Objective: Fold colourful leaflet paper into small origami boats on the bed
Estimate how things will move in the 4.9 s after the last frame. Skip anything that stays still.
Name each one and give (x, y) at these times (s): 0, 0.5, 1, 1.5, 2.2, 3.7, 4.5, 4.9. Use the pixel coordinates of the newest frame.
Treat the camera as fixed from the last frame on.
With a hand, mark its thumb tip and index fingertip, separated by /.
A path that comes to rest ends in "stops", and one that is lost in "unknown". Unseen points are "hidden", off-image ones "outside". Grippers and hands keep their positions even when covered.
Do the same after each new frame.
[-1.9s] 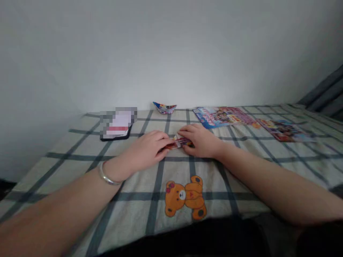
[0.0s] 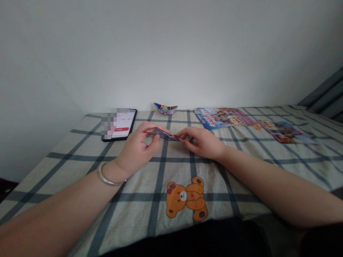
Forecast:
partly folded colourful leaflet paper: (163, 133) (162, 135) (163, 143) (168, 149) (175, 145) (173, 143) (182, 145) (182, 144)
left hand: (160, 135)/(164, 131) (159, 128)/(163, 124) (158, 142)/(163, 123) (168, 148)/(174, 142) (165, 154)/(179, 143) (167, 156)/(180, 159) (168, 158)/(182, 160) (168, 158)/(180, 159)
right hand: (184, 142)/(178, 138) (183, 144)/(177, 139) (183, 145)/(176, 139) (186, 143)/(177, 134) (191, 140)/(178, 137) (183, 152)/(180, 153) (182, 155)/(183, 156) (182, 152)/(182, 153)

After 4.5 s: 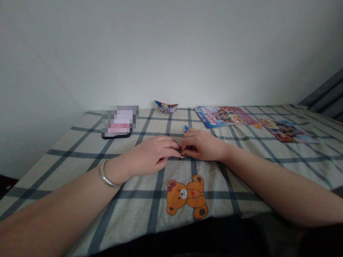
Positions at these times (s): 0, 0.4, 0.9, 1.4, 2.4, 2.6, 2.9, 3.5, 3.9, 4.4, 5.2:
partly folded colourful leaflet paper: (182, 143) (183, 142) (185, 141) (186, 141) (185, 142) (186, 142) (185, 142) (186, 140) (186, 137) (182, 138) (183, 131)
left hand: (168, 156)/(182, 159) (169, 156)/(180, 157) (171, 157)/(183, 154) (172, 156)/(182, 153) (172, 155)/(180, 156) (172, 155)/(181, 156) (173, 154)/(182, 156) (173, 155)/(181, 157) (173, 158)/(184, 153) (176, 157)/(181, 141) (176, 154)/(187, 135)
right hand: (182, 153)/(183, 154) (182, 150)/(182, 151) (181, 147)/(183, 148) (181, 147)/(182, 147) (183, 150)/(175, 137) (183, 149)/(173, 135) (185, 147)/(174, 132) (191, 141)/(180, 131) (188, 139)/(186, 125) (185, 140)/(180, 127) (180, 143)/(177, 116)

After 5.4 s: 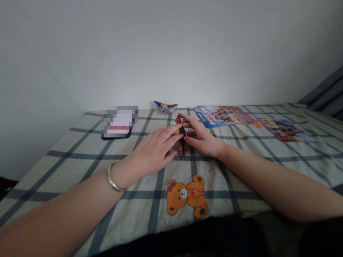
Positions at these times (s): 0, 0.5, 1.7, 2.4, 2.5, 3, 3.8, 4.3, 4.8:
partly folded colourful leaflet paper: (182, 135) (181, 136) (178, 139) (179, 144) (179, 144) (176, 144) stops
left hand: (174, 151)/(182, 136) (175, 146)/(177, 140) (175, 146)/(178, 125) (170, 146)/(180, 133) (170, 146)/(180, 134) (173, 148)/(177, 134) (164, 146)/(177, 135) (164, 146)/(178, 135) (162, 144)/(179, 141)
right hand: (185, 138)/(178, 114) (186, 140)/(178, 117) (182, 141)/(172, 123) (190, 138)/(176, 129) (190, 138)/(176, 129) (185, 139)/(177, 135) (190, 140)/(184, 137) (188, 138)/(186, 137) (187, 136)/(182, 137)

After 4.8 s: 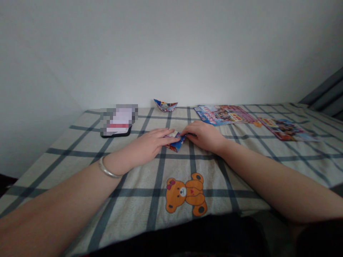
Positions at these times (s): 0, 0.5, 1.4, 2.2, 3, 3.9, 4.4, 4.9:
left hand: (161, 143)/(179, 140) (161, 142)/(176, 141) (162, 145)/(177, 142) (173, 144)/(175, 131) (174, 144)/(174, 131) (168, 147)/(169, 133) (163, 156)/(163, 140) (163, 148)/(163, 148)
right hand: (187, 135)/(181, 136) (186, 136)/(181, 137) (187, 137)/(180, 139) (187, 139)/(180, 141) (185, 141)/(174, 139) (186, 140)/(177, 138) stops

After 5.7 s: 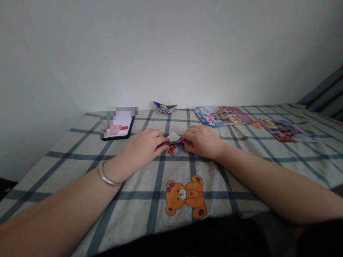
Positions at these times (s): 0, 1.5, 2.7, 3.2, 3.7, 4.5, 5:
partly folded colourful leaflet paper: (175, 144) (177, 151) (177, 154) stops
left hand: (168, 146)/(167, 142) (171, 149)/(166, 153) (173, 150)/(168, 153) (175, 150)/(176, 143) (175, 151)/(174, 139) (177, 155)/(174, 140) (177, 154)/(173, 140)
right hand: (185, 142)/(184, 142) (180, 149)/(186, 150) (179, 155)/(184, 154) (177, 146)/(183, 151) (176, 146)/(181, 151) (176, 150)/(173, 151) (176, 150)/(177, 151)

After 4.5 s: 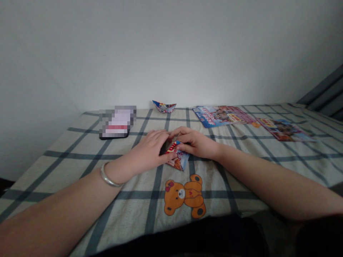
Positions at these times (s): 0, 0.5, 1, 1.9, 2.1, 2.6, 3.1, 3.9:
partly folded colourful leaflet paper: (176, 156) (176, 154) (174, 154) (172, 149) (173, 151) (172, 146) (173, 149) (175, 153)
left hand: (177, 155)/(173, 139) (176, 153)/(173, 140) (174, 155)/(174, 137) (174, 150)/(176, 131) (175, 149)/(177, 133) (168, 137)/(171, 129) (169, 139)/(173, 133) (171, 142)/(171, 141)
right hand: (176, 149)/(173, 151) (175, 149)/(176, 150) (177, 152)/(176, 151) (175, 145)/(179, 149) (174, 144)/(182, 148) (174, 141)/(182, 142) stops

